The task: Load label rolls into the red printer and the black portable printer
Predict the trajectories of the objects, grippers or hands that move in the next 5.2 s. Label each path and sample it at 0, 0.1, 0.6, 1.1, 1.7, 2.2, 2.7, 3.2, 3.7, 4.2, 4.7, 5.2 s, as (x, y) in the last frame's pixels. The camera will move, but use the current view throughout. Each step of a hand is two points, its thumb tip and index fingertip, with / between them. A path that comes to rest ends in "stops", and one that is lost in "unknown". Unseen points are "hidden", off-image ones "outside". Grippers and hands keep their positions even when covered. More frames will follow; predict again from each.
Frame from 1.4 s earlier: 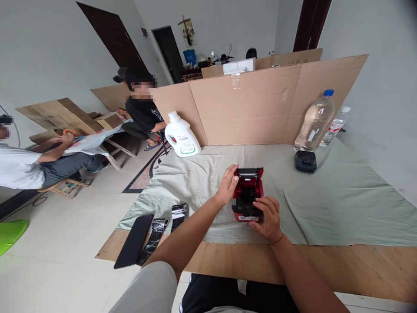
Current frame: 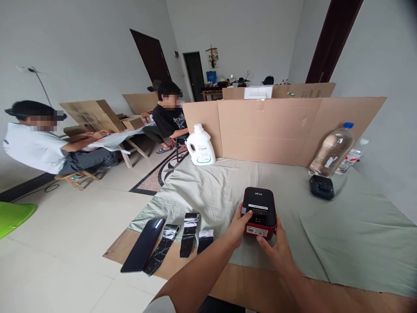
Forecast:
red label printer with black lid: (259, 213) (251, 205) (208, 169) stops
black portable printer: (321, 187) (321, 187) (321, 187) (321, 187) (325, 195) (273, 221) (261, 225) stops
left hand: (251, 209)/(248, 201) (242, 200)/(242, 196) (204, 165)/(204, 164) (202, 166)/(199, 164) (273, 242)/(277, 228) (257, 227)/(261, 215) (252, 221)/(254, 212) (250, 217)/(251, 210) (251, 218)/(252, 206) (251, 219)/(255, 204) (251, 220)/(253, 205) (259, 221)/(256, 201)
right hand: (258, 235)/(275, 213) (250, 225)/(266, 203) (265, 218)/(265, 207) (297, 192)/(303, 188) (318, 202)/(329, 194) (274, 230)/(281, 217) (258, 234)/(263, 225) (266, 225)/(267, 223) (264, 224)/(272, 215) (263, 224)/(271, 212) (266, 224)/(272, 215) (267, 225)/(271, 215)

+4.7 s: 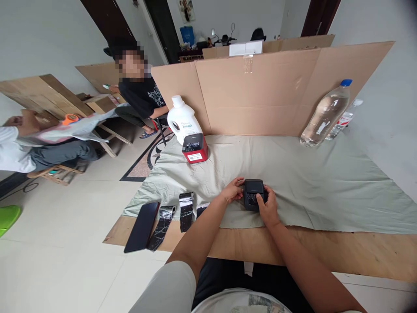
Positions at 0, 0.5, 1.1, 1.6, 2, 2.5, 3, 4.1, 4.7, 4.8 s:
small white and black label roll: (201, 210) (201, 210) (201, 210) (201, 210) (201, 210) (201, 210) (208, 217) (261, 187) hidden hidden
black label roll: hidden hidden (258, 187) (259, 186) (237, 202) (186, 211) (175, 222) stops
left hand: (245, 192)/(246, 179) (252, 193)/(248, 175) (257, 187)/(257, 186) (258, 191)/(258, 186) (240, 196)/(238, 187) (189, 217)/(190, 210) (211, 213)/(214, 206) (257, 179)/(258, 181) (249, 188)/(253, 182) (250, 192)/(254, 185)
right hand: (259, 194)/(264, 186) (260, 195)/(263, 186) (263, 194)/(263, 186) (265, 192)/(263, 187) (265, 192)/(263, 187) (264, 192)/(264, 187) (263, 193)/(263, 187) (257, 196)/(257, 193) (264, 194)/(264, 185) (265, 194)/(261, 186)

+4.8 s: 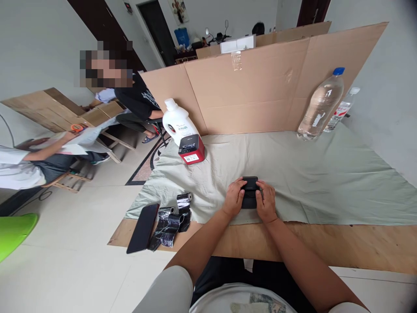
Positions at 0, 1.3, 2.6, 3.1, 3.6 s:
red label printer with black lid: (192, 150) (192, 150) (194, 149) (247, 170) (255, 184)
black portable printer: (250, 192) (286, 153) (310, 148) stops
left hand: (243, 190)/(248, 183) (248, 199)/(251, 191) (183, 149)/(188, 146) (233, 173)/(234, 166) (236, 186)/(237, 176)
right hand: (259, 191)/(256, 183) (280, 160)/(292, 147) (199, 156)/(201, 146) (254, 185)/(259, 169) (269, 197)/(272, 181)

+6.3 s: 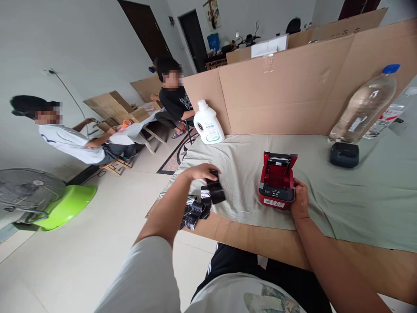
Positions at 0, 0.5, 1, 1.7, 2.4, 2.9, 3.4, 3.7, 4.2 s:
black label roll: (214, 185) (195, 188) stops
black label roll with white streaks: (205, 200) (205, 200) (212, 197) (274, 192) (272, 186) (274, 184) hidden hidden hidden
left hand: (216, 180)/(219, 174) (200, 189)/(207, 180) (216, 195)/(221, 188) (279, 183)/(284, 176) (282, 182)/(284, 179) (270, 163)/(274, 152) (266, 189)/(270, 178) (265, 188)/(269, 179) (263, 188)/(262, 176)

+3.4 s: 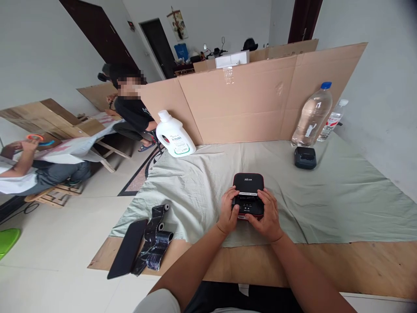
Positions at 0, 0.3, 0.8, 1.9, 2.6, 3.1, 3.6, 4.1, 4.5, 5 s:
red label printer with black lid: (248, 196) (248, 196) (247, 197) (190, 160) stops
black portable printer: (305, 157) (305, 157) (305, 157) (305, 157) (301, 160) (248, 201) (241, 209) stops
left hand: (237, 207)/(240, 193) (236, 206)/(239, 195) (234, 206)/(233, 192) (176, 160)/(176, 159) (239, 202)/(239, 191) (233, 207)/(235, 196) (227, 202)/(231, 193) (231, 205)/(237, 190) stops

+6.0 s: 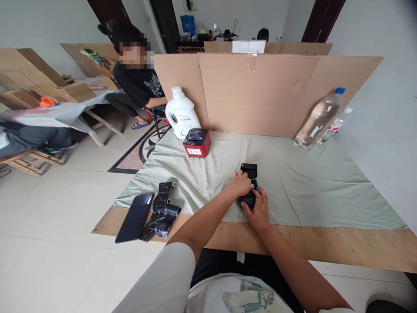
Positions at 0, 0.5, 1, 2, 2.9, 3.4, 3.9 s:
small white and black label roll: (251, 185) (251, 184) (230, 182) (182, 200) stops
black label roll: (169, 216) (169, 216) (169, 216) (182, 238) (249, 189) (248, 189) hidden
left hand: (250, 187)/(249, 188) (250, 186)/(250, 183) (228, 182)/(233, 175) (177, 233)/(188, 219) (245, 187)/(249, 183) (244, 172)/(244, 165) (243, 188)/(247, 183)
right hand: (244, 202)/(253, 190) (244, 202)/(255, 188) (242, 203)/(257, 187) (244, 202)/(255, 188) (252, 201)/(251, 191) (249, 202)/(251, 194) (252, 200)/(259, 187)

